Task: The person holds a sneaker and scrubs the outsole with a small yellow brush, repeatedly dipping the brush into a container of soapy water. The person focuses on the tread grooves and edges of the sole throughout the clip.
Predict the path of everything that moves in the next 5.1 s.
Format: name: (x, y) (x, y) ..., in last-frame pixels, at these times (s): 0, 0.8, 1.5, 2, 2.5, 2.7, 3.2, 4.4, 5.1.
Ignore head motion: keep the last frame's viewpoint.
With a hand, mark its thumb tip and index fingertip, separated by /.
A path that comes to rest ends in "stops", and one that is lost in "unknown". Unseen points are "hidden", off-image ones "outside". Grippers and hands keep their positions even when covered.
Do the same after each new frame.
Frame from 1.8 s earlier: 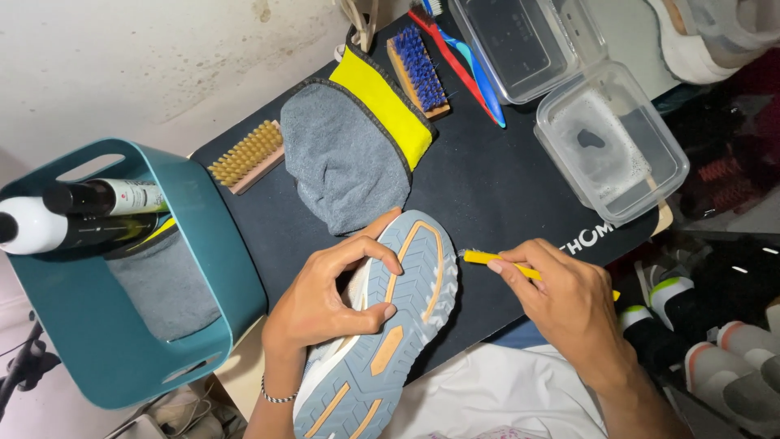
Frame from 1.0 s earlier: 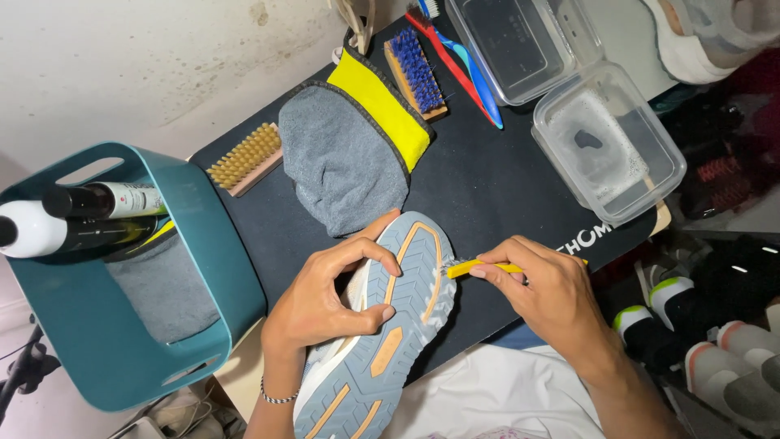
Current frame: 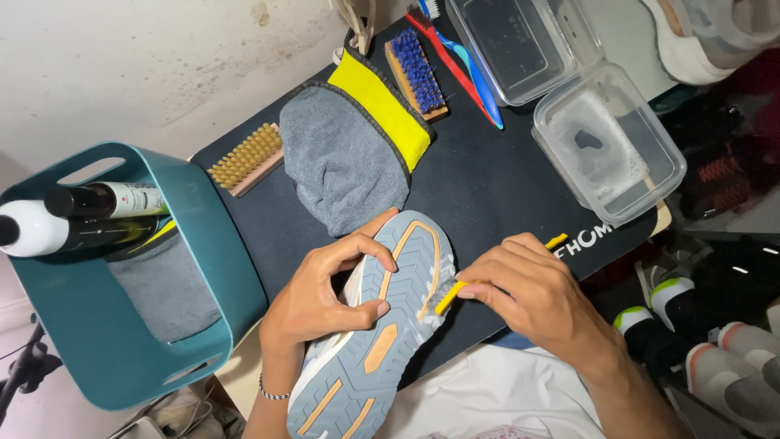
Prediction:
small yellow brush: (496, 271) (491, 250) (482, 246) (481, 252) (487, 226) (487, 239) (478, 289) (513, 274) (504, 263)
left hand: (379, 307)/(392, 276) (379, 308)/(390, 276) (381, 302)/(388, 271) (382, 303)/(386, 274) (380, 303)/(385, 273) (381, 300)/(385, 271) (380, 300)/(384, 270) (378, 308)/(387, 277) (397, 299)/(385, 278)
right hand: (457, 288)/(463, 286) (462, 268)/(458, 266) (455, 265)/(452, 263) (460, 273)/(451, 274) (469, 238)/(456, 237) (468, 252)/(450, 251) (451, 298)/(437, 301) (491, 273)/(483, 273) (481, 261)/(471, 260)

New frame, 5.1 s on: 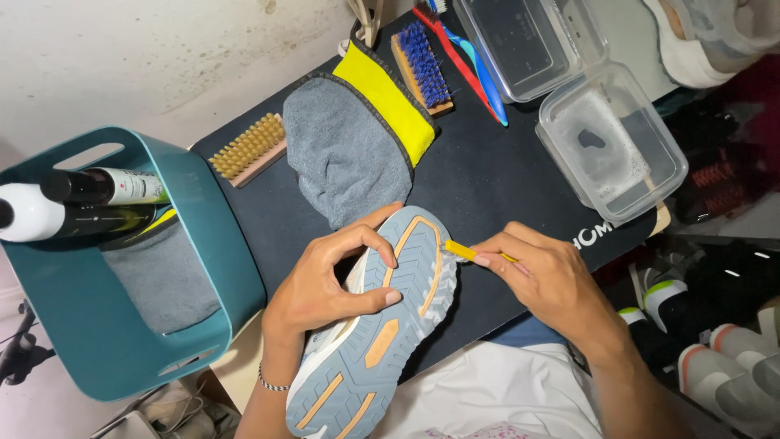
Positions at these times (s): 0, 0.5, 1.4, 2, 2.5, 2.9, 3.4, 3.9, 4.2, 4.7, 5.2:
left hand: (400, 293)/(389, 271) (387, 291)/(406, 252) (443, 270)/(446, 231) (430, 272)/(436, 232) (424, 271)/(435, 231) (422, 274)/(432, 234) stops
right hand: (484, 258)/(474, 257) (480, 262)/(474, 261) (488, 268)/(483, 271) (485, 262)/(479, 259) (479, 261)/(469, 254) (482, 257)/(478, 246) (467, 257)/(463, 247) (476, 256)/(472, 250) (472, 257)/(463, 248) (483, 258)/(479, 256) (479, 260)/(473, 263)

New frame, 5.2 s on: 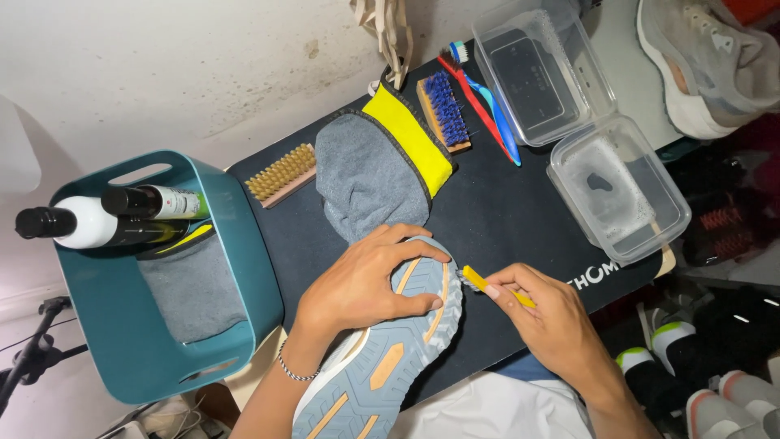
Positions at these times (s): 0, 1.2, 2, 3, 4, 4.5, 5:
small yellow brush: (519, 299) (522, 306) (522, 305) (503, 299) (512, 296) (506, 300) (508, 303)
left hand: (437, 303)/(447, 263) (434, 301)/(444, 255) (436, 303)/(435, 242) (435, 315)/(437, 251) (435, 316)/(436, 231) (437, 314)/(435, 232) (434, 315)/(434, 238)
right hand: (491, 290)/(485, 292) (494, 301)/(492, 307) (492, 301)/(491, 304) (480, 297)/(475, 296) (487, 293)/(486, 297) (480, 294)/(484, 305) (480, 299)/(485, 310)

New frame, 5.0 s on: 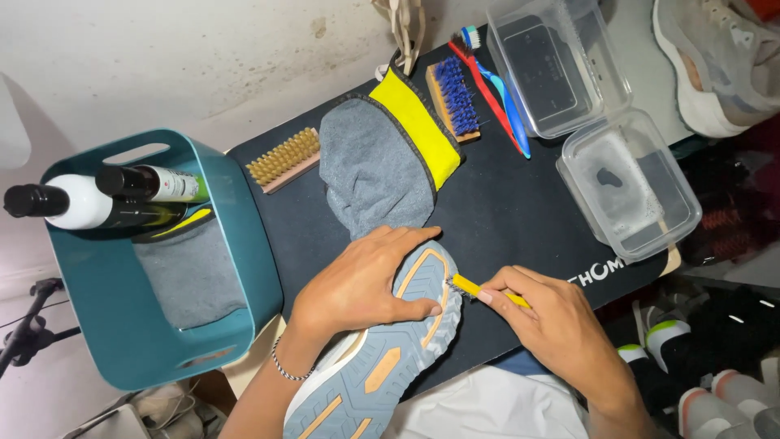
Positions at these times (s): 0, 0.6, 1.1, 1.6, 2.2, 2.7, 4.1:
small yellow brush: (512, 299) (506, 288) (507, 276) stops
right hand: (484, 294)/(488, 305) (475, 285)/(474, 283) (481, 268)/(484, 275) (475, 264)/(475, 270) stops

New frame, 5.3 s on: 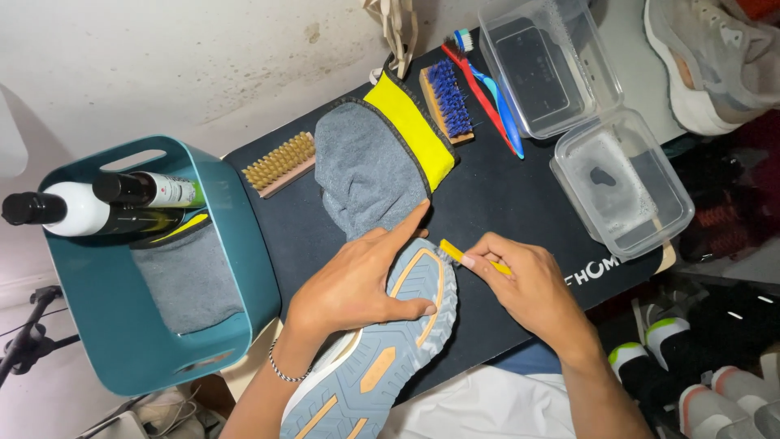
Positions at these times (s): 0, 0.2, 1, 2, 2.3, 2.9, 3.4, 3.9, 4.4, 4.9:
small yellow brush: (498, 268) (495, 265) (502, 282) (490, 262) (490, 265) (487, 262) (488, 265) (482, 260) (482, 263) (484, 268)
left hand: (432, 309)/(428, 201) (431, 307)/(428, 201) (432, 308)/(428, 204) (430, 306)/(426, 201) (430, 305)/(426, 203) (424, 282)/(426, 207) (422, 283)/(425, 208) stops
right hand: (467, 258)/(476, 271) (462, 254)/(474, 270) (471, 272)/(483, 290) (460, 253)/(476, 271) (458, 253)/(472, 270) (457, 249)/(465, 265) (459, 252)/(466, 266) (452, 247)/(457, 259) (454, 248)/(458, 259) (455, 256)/(464, 269)

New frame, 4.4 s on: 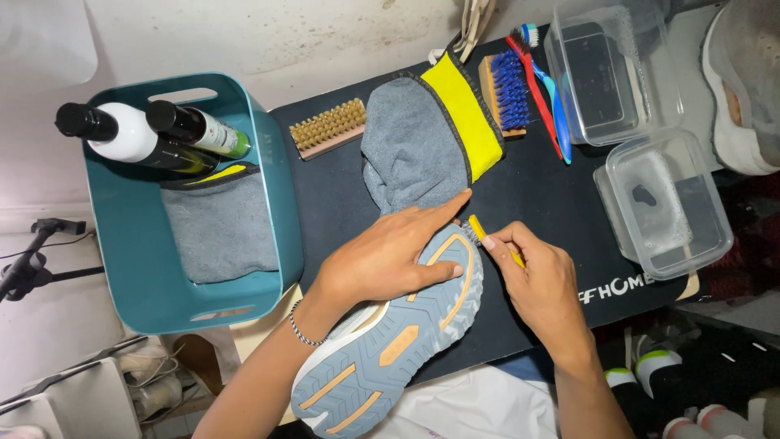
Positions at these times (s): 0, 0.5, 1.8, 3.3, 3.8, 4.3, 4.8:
small yellow brush: (517, 260) (518, 265) (508, 305) (506, 317) (514, 309) (528, 255) (534, 255)
right hand: (491, 241)/(491, 253) (490, 249)/(495, 264) (468, 317)/(469, 310) (474, 337)/(472, 325) (482, 326)/(477, 316) (500, 244)/(493, 247) (506, 241)/(500, 238)

